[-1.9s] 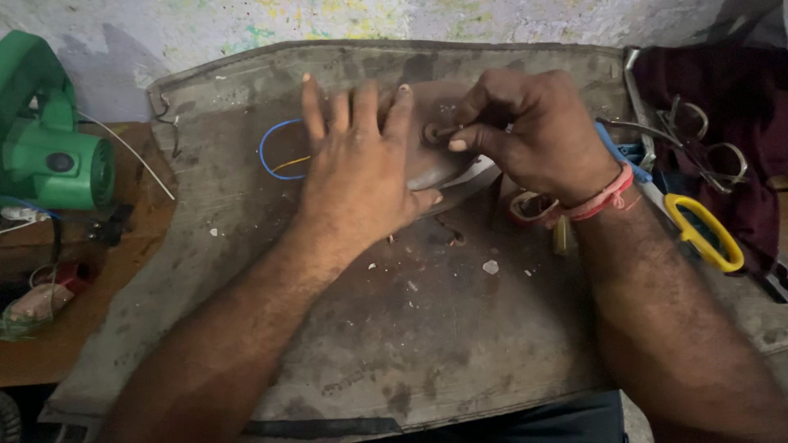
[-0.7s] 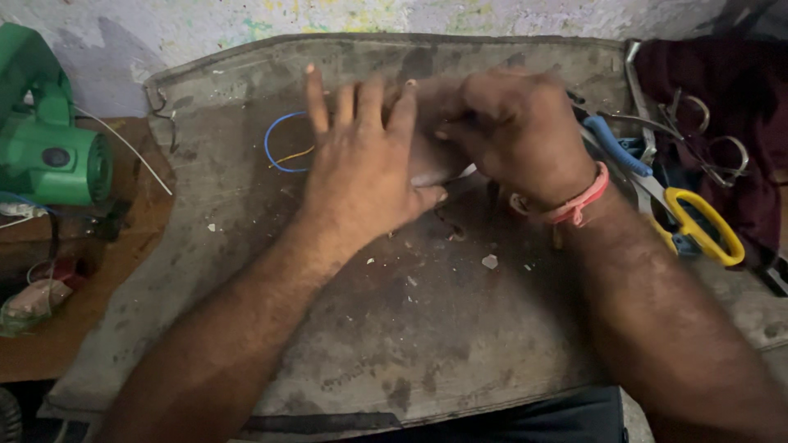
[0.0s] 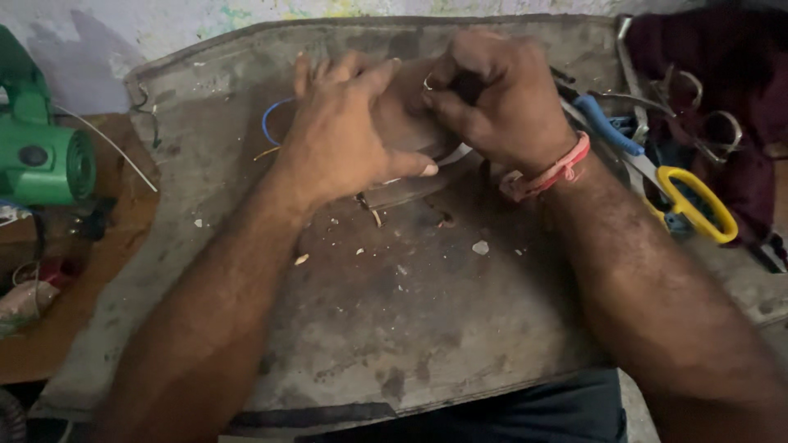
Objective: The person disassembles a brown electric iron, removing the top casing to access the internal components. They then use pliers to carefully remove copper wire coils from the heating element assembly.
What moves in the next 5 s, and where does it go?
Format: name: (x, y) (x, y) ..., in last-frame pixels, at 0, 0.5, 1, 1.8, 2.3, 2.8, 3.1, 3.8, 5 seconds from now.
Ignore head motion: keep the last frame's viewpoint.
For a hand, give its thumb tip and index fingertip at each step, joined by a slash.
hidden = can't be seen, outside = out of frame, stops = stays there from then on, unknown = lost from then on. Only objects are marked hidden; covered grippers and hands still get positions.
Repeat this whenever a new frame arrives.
brown iron pressure plate with blue wire: (401, 111) (401, 113) (398, 115) (396, 117) (400, 119) (407, 115) (405, 111) (403, 116) (380, 88)
small silver bolt: (428, 84) (430, 87) (426, 87) hidden hidden (438, 83) (434, 76) (430, 90) (384, 71)
left hand: (427, 173)/(390, 60) (425, 179)/(387, 60) (424, 175)/(382, 64) (418, 168)/(393, 77) (420, 170)/(394, 75) (423, 172)/(393, 80) (426, 172)/(395, 64) (427, 179)/(392, 78) (404, 141)/(379, 51)
right hand: (431, 99)/(448, 83) (438, 99)/(452, 100) (431, 100)/(442, 91) (422, 112)/(437, 89) (422, 111)/(429, 84) (438, 93)/(453, 64) (444, 91)/(458, 75) (435, 100)/(448, 91) (491, 39)/(487, 28)

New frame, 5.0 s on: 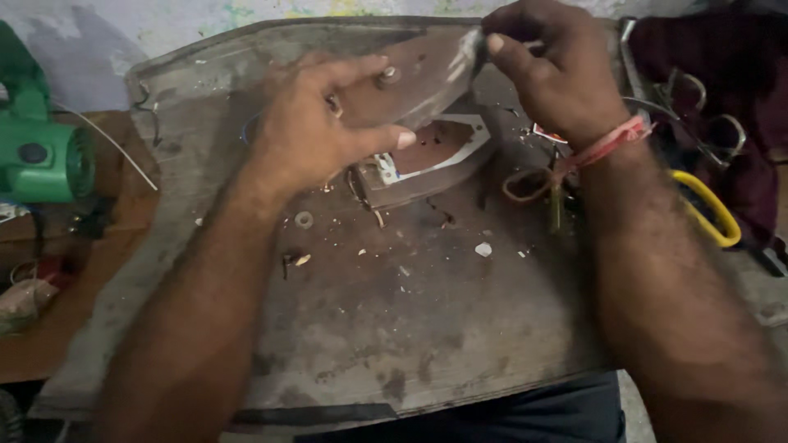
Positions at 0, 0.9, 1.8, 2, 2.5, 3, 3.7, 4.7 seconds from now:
brown iron pressure plate with blue wire: (384, 91) (413, 128) (408, 148) (407, 148) (400, 148) stops
small silver bolt: (389, 74) (420, 113) (427, 133) (427, 133) (424, 133) hidden hidden hidden
left hand: (408, 144)/(384, 55) (429, 188)/(415, 101) (430, 202)/(406, 96) (419, 207)/(388, 97) (406, 202)/(386, 102) stops
right hand: (496, 44)/(492, 33) (507, 18)/(498, 31) (470, 160)/(447, 99) (468, 160)/(446, 98) (430, 145)/(423, 120) (432, 142)/(424, 125) (434, 140)/(424, 127) (425, 135)/(430, 115)

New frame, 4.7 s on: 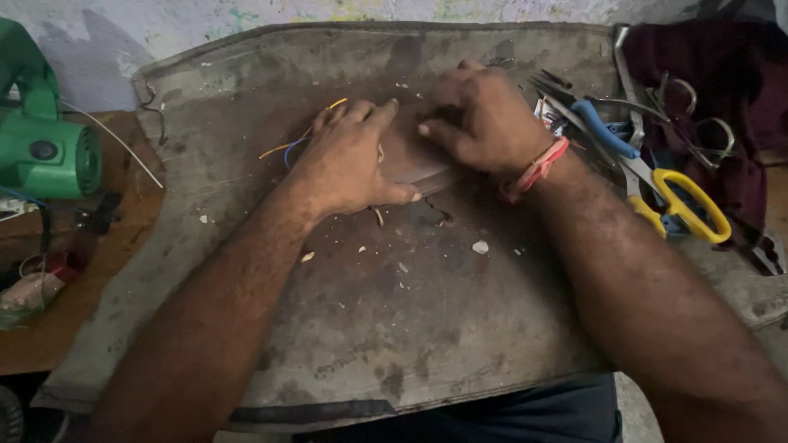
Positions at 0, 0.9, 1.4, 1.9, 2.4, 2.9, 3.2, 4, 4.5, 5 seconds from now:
brown iron pressure plate with blue wire: (400, 148) (401, 147) (400, 145) (400, 145) (399, 148) (400, 147) (400, 146) (402, 148) (404, 142) (418, 141)
left hand: (411, 200)/(388, 102) (412, 200)/(388, 101) (414, 202)/(387, 101) (412, 200)/(389, 99) (412, 200)/(388, 99) (412, 201)/(388, 103) (412, 202)/(387, 102) (415, 204)/(389, 100) (418, 201)/(389, 105) (406, 201)/(402, 90)
right hand: (426, 133)/(432, 114) (427, 133)/(437, 114) (425, 130)/(423, 104) (424, 132)/(432, 114) (430, 135)/(412, 122) (432, 136)/(422, 112) (425, 131)/(426, 112) (431, 129)/(429, 111) (422, 129)/(428, 125) (525, 141)/(517, 72)

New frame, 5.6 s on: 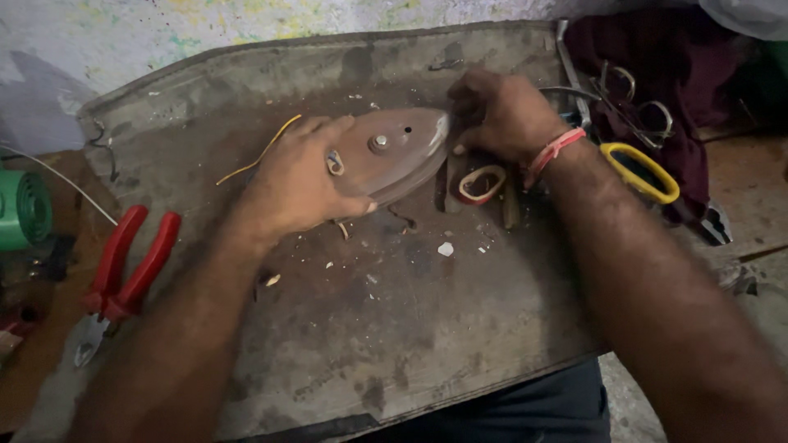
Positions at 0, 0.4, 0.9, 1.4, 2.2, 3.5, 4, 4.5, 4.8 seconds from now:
left hand: (364, 210)/(343, 117) (364, 211)/(347, 120) (366, 210)/(367, 128) (370, 208)/(367, 125) (360, 225)/(345, 86) (348, 230)/(332, 136) (363, 217)/(334, 123) (369, 215)/(337, 105) (370, 215)/(332, 102)
right hand: (460, 150)/(452, 98) (461, 152)/(454, 87) (458, 149)/(454, 94) (459, 145)/(454, 92) (461, 151)/(444, 91) (411, 132)/(409, 90) (384, 140)/(377, 116) (372, 139)/(385, 130) (403, 145)/(408, 137)

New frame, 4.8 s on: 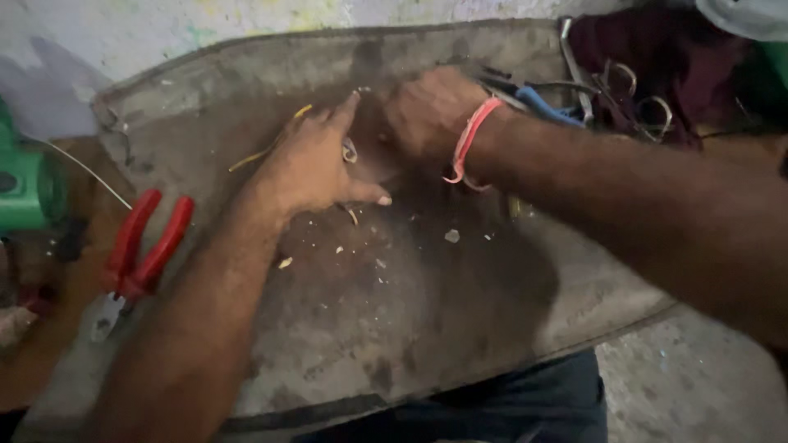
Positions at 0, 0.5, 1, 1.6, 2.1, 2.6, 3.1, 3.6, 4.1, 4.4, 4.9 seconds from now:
brown iron pressure plate with blue wire: (372, 148) (371, 153) (375, 152) (368, 155) (376, 149) (377, 149) (381, 147) (382, 148) (394, 149) (388, 148) (313, 114)
iron soleplate with heating element: (411, 180) (411, 180) (411, 180) (411, 180) (411, 180) (411, 180) (411, 180) (411, 180) (411, 180) (429, 177) (360, 146)
small silver bolt: (396, 132) (396, 132) (396, 132) (396, 132) (396, 132) (396, 132) (396, 132) (396, 132) (396, 132) (398, 137) (319, 103)
left hand: (382, 203)/(347, 91) (384, 206)/(351, 99) (388, 203)/(350, 99) (383, 202)/(355, 121) (386, 201)/(350, 105) (387, 201)/(353, 101) (392, 200)/(354, 102) (391, 201)/(355, 104) (405, 202)/(373, 92) (411, 194)/(393, 63) (345, 161)/(269, 9)
right hand: (415, 136)/(420, 128) (397, 140)/(416, 129) (406, 133)/(397, 114) (383, 126)/(396, 126) (399, 141)/(380, 118) (387, 134)/(405, 119) (405, 141)/(406, 125) (395, 136)/(407, 132) (461, 67)/(467, 77) (511, 71)/(528, 91) (508, 73)/(528, 90)

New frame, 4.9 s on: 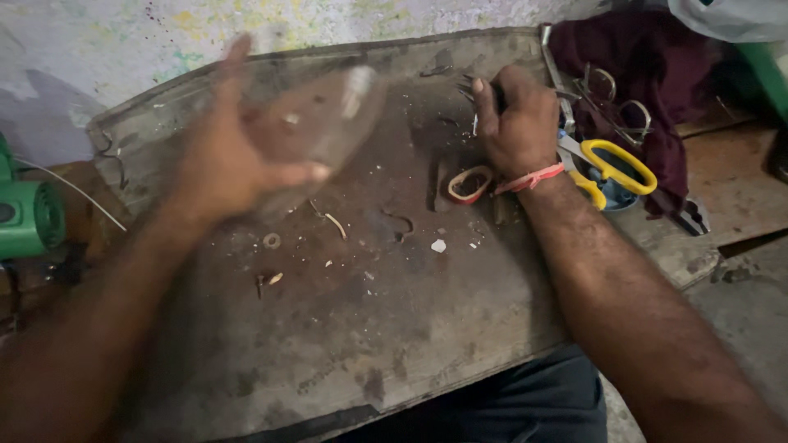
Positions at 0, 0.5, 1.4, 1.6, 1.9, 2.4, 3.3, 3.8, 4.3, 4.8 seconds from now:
brown iron pressure plate with blue wire: (286, 130) (158, 148) (154, 162) stops
iron soleplate with heating element: (330, 160) (205, 175) (184, 190) stops
small silver bolt: (292, 119) (164, 137) (163, 144) stops
dark metal core with copper coils: hidden hidden hidden hidden hidden hidden hidden hidden (715, 315) (347, 178)
left hand: (322, 174)/(239, 32) (206, 187)/(111, 78) (271, 205)/(288, 190) (274, 211)/(290, 202) (271, 208)/(269, 201) (261, 211)/(272, 205) (265, 211)/(273, 203) (264, 210)/(272, 201) (258, 211)/(264, 197) (253, 211)/(256, 197)
right hand: (477, 81)/(499, 96) (475, 80)/(495, 96) (475, 106)/(483, 93) (473, 108)/(485, 101) (475, 107)/(485, 101) (583, 380)/(591, 367) (636, 353)/(645, 354) (654, 351)/(676, 344) (593, 311)/(636, 234) (334, 216)/(329, 127)

